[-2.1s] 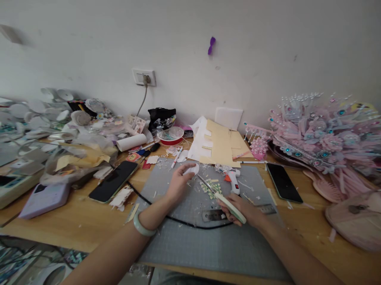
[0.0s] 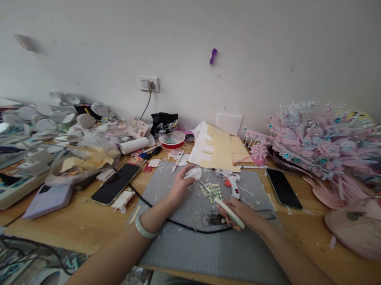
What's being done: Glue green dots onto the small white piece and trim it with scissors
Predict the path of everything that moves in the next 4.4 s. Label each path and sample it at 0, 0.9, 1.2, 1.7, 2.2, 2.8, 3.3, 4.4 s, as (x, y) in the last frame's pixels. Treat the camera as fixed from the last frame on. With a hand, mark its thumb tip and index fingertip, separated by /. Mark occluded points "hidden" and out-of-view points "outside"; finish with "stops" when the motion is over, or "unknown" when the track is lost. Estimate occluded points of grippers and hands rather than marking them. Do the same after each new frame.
scissors with pale green handles: (220, 203) (220, 202) (220, 205) (211, 207) (211, 214) (213, 218) stops
small white piece: (194, 173) (190, 171) (192, 171) (192, 172) (198, 174) (215, 189) stops
right hand: (216, 206)/(222, 212) (216, 204)/(223, 211) (216, 207)/(223, 215) (214, 213)/(216, 204) (217, 206)/(214, 205) (217, 196)/(215, 200) stops

